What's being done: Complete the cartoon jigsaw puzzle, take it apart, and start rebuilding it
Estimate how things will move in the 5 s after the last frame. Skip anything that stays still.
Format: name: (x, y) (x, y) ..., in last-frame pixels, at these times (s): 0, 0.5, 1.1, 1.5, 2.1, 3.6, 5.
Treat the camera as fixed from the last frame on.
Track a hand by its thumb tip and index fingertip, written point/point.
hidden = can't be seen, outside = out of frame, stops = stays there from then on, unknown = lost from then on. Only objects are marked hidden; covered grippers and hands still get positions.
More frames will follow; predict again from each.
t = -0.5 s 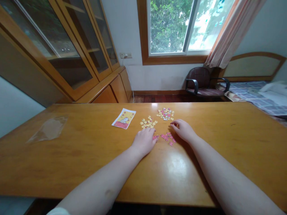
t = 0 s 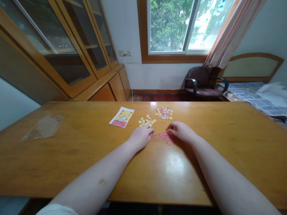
pink puzzle piece: hidden (149, 131) (153, 133) (155, 130) stops
left hand: (152, 134)/(154, 134) (156, 147)/(154, 139) (158, 147)/(157, 136) (158, 148)/(158, 137) (159, 149)/(159, 142) (166, 168)/(165, 147) (164, 163)/(163, 150)
right hand: (169, 131)/(168, 130) (170, 134)/(169, 134) (172, 133)/(172, 133) (172, 135)/(172, 132) (169, 136)/(167, 132) (156, 138)/(157, 138) (171, 127)/(170, 129)

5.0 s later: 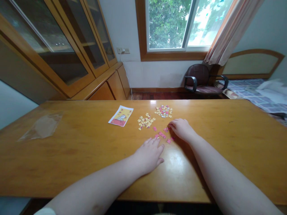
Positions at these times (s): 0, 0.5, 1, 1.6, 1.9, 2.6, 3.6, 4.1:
pink puzzle piece: (166, 129) (165, 129) (162, 131) (157, 136) (157, 137) (157, 136) (152, 135) (152, 136)
left hand: (163, 161)/(163, 148) (163, 161)/(162, 148) (162, 161)/(162, 148) (163, 164)/(163, 149) (163, 164)/(163, 149) (163, 163)/(162, 151) (162, 155)/(156, 149) (163, 155)/(159, 148)
right hand: (171, 125)/(169, 127) (166, 130)/(165, 129) (165, 131)/(163, 132) (158, 135)/(156, 135) (157, 136)/(156, 137) (164, 131)/(162, 132) (167, 137)/(166, 137) (170, 143)/(169, 143)

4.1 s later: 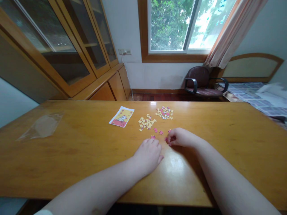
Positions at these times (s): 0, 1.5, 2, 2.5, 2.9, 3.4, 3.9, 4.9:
left hand: (164, 157)/(160, 150) (173, 172)/(172, 152) stops
right hand: (171, 145)/(169, 145) (169, 135)/(169, 136) (166, 135)/(166, 137) (166, 138)/(165, 139) (166, 139)/(165, 139) (166, 139)/(165, 139) (169, 134)/(168, 134) (171, 131)/(170, 131)

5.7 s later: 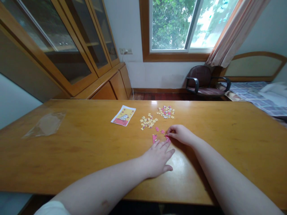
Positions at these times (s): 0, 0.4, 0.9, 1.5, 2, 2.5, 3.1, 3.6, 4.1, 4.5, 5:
pink puzzle piece: (163, 132) (163, 132) (163, 132) (161, 132) (161, 134) (162, 134) (164, 139) stops
left hand: (174, 170)/(175, 150) (174, 170)/(175, 150) (174, 170)/(174, 150) (175, 169)/(175, 151) (161, 140)/(160, 138) (160, 135)/(161, 135) (162, 139)/(163, 140) (162, 139)/(165, 140) (162, 139)/(164, 139) (163, 140)/(164, 140) (165, 141)/(165, 141)
right hand: (168, 134)/(167, 135) (168, 135)/(167, 135) (168, 134)/(167, 135) (163, 133)/(160, 134) (162, 134)/(162, 134) (165, 132)/(166, 133) (166, 142)/(165, 138) stops

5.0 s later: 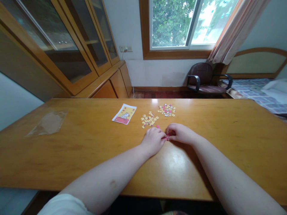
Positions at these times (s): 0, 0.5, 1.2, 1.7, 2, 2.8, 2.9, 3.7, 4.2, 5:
left hand: (166, 139)/(166, 139) (166, 139)/(166, 138) (164, 139)/(166, 137) (160, 135)/(165, 134) (154, 128)/(156, 129) (158, 133)/(154, 135) (159, 133)/(159, 134) (160, 131)/(158, 133) (157, 131)/(155, 132) (156, 136)/(152, 137)
right hand: (167, 139)/(168, 136) (167, 139)/(168, 136) (168, 140)/(168, 137) (171, 129)/(171, 127) (175, 131)/(177, 129) (171, 131)/(172, 132) (167, 131)/(168, 131) (164, 133)/(162, 132) (162, 137)/(159, 138) (161, 141)/(159, 143)

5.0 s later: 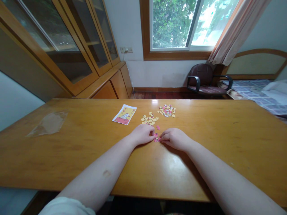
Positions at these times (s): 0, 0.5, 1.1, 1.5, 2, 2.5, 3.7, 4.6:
pink puzzle piece: (158, 128) (158, 128) (158, 128) (158, 128) (161, 133) (161, 134) (160, 135) (162, 138)
left hand: (156, 136)/(152, 137) (156, 136)/(152, 137) (159, 138)/(157, 137) (158, 134)/(159, 129) (161, 139)/(162, 138) (160, 137)/(159, 135) (160, 138)/(159, 136) (161, 138)/(160, 137)
right hand: (161, 141)/(158, 143) (163, 139)/(161, 141) (166, 138)/(165, 138) (165, 134)/(165, 134) (165, 134)/(161, 133) (164, 134)/(162, 134) (163, 135)/(163, 137) (166, 138)/(165, 137)

